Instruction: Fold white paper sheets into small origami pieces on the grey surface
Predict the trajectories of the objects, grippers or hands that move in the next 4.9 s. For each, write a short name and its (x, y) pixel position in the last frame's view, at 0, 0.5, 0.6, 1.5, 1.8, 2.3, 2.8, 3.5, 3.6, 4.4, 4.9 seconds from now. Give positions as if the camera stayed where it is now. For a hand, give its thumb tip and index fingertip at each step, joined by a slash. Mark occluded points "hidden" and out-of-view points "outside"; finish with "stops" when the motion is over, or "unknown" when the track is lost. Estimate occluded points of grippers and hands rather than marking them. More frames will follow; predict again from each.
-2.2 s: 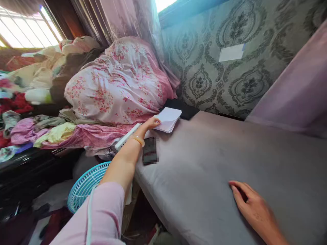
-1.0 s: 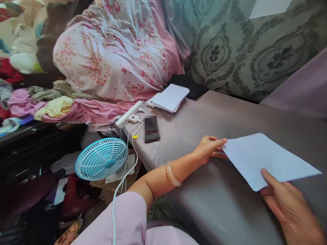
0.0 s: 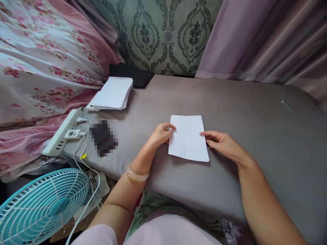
white paper sheet: (188, 137) (201, 120) (205, 112) (191, 137) (189, 130) (191, 123) (191, 126) (190, 125) (190, 126) (196, 132) (193, 129)
left hand: (173, 133)/(177, 129) (176, 129)/(181, 123) (178, 127)/(180, 122) (172, 134)/(178, 132) (170, 135)/(178, 133) (177, 129)/(174, 134) (179, 131)/(182, 128) (188, 136)/(187, 138) (188, 136)/(187, 139) (189, 125)/(185, 123) (184, 124)/(180, 119)
right hand: (206, 141)/(199, 135) (214, 127)/(212, 127) (221, 124)/(220, 124) (209, 143)/(203, 136) (205, 137)/(202, 137) (205, 131)/(205, 136) (204, 132)/(207, 138) (208, 141)/(202, 138) (209, 141)/(204, 139) (205, 129)/(207, 125) (210, 130)/(208, 124)

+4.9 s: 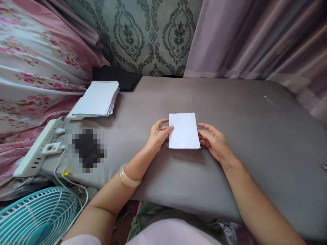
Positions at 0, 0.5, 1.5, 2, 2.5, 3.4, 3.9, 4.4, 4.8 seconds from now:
left hand: (174, 127)/(170, 121) (169, 127)/(169, 117) (176, 134)/(175, 136) (175, 132)/(173, 136) (175, 133)/(173, 135) (176, 136)/(174, 124) (175, 136)/(174, 129) (173, 137)/(183, 130) (170, 127)/(170, 120)
right hand: (199, 131)/(198, 125) (196, 133)/(197, 124) (197, 134)/(198, 135) (195, 132)/(199, 135) (196, 132)/(199, 136) (183, 145)/(187, 133) (189, 133)/(190, 121) (193, 130)/(186, 130) (194, 135)/(186, 135)

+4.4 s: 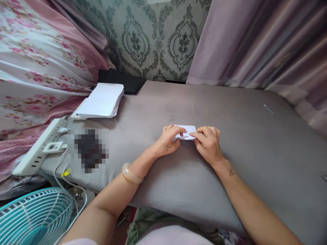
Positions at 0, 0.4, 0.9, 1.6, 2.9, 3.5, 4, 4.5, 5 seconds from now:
white paper sheet: (186, 132) (184, 132) (183, 129) (183, 129) (184, 127) (185, 130) (180, 131) stops
left hand: (176, 141)/(186, 135) (172, 131)/(173, 124) (175, 142)/(180, 140) (179, 136)/(177, 138) (178, 136)/(186, 136) (169, 127)/(168, 126) (168, 137)/(170, 126) (168, 146)/(174, 139) (175, 139)/(178, 139)
right hand: (196, 136)/(189, 135) (196, 140)/(189, 140) (194, 141)/(192, 141) (193, 137)/(197, 140) (190, 141)/(185, 138) (178, 147)/(180, 137) (184, 141)/(182, 134) (187, 146)/(183, 143) (189, 148)/(183, 145)

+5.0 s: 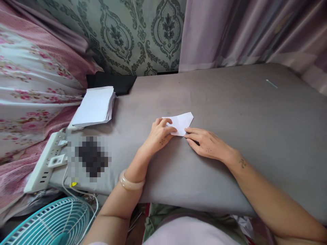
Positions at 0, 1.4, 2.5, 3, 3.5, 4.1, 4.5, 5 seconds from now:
left hand: (173, 133)/(177, 132) (178, 127)/(175, 124) (171, 118)/(163, 113) (174, 133)/(175, 134) (174, 125)/(172, 125) (179, 131)/(181, 130) (181, 133)/(182, 129) (181, 133)/(181, 130)
right hand: (189, 140)/(183, 138) (192, 139)/(181, 137) (187, 137)/(182, 137) (183, 139)/(183, 138) (179, 128)/(183, 131) (182, 127)/(182, 114) stops

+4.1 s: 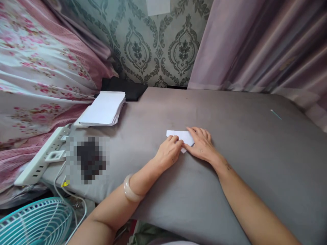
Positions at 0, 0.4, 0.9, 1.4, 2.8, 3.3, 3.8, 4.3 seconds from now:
left hand: (181, 147)/(183, 145) (183, 149)/(184, 144) (183, 149)/(183, 145) (182, 149)/(183, 146) (173, 138)/(176, 135) (173, 136)/(175, 136) (174, 136)/(175, 137) (176, 137)/(178, 138)
right hand: (184, 143)/(186, 129) (184, 143)/(186, 131) (184, 143)/(186, 131) (184, 143)/(185, 130) (185, 144)/(182, 138) (196, 137)/(191, 137) (197, 138)/(189, 138) (196, 139)/(188, 138)

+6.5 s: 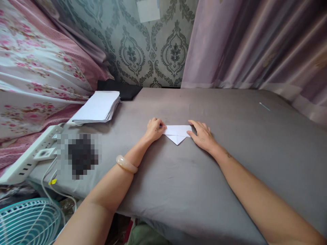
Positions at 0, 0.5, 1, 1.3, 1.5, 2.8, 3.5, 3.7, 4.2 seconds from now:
white paper sheet: (178, 133) (178, 130) (180, 127) (180, 127) (180, 123) (184, 133) stops
left hand: (165, 127)/(164, 127) (167, 122)/(165, 122) (170, 126)/(169, 125) (169, 126)/(167, 126) (165, 123)/(166, 124) (171, 133)/(167, 138) (172, 134)/(166, 139) stops
right hand: (189, 131)/(188, 122) (189, 129)/(194, 115) (191, 125)/(193, 116) (192, 128)/(193, 128) (197, 125)/(195, 127) (198, 135)/(201, 140) (198, 135)/(203, 141) stops

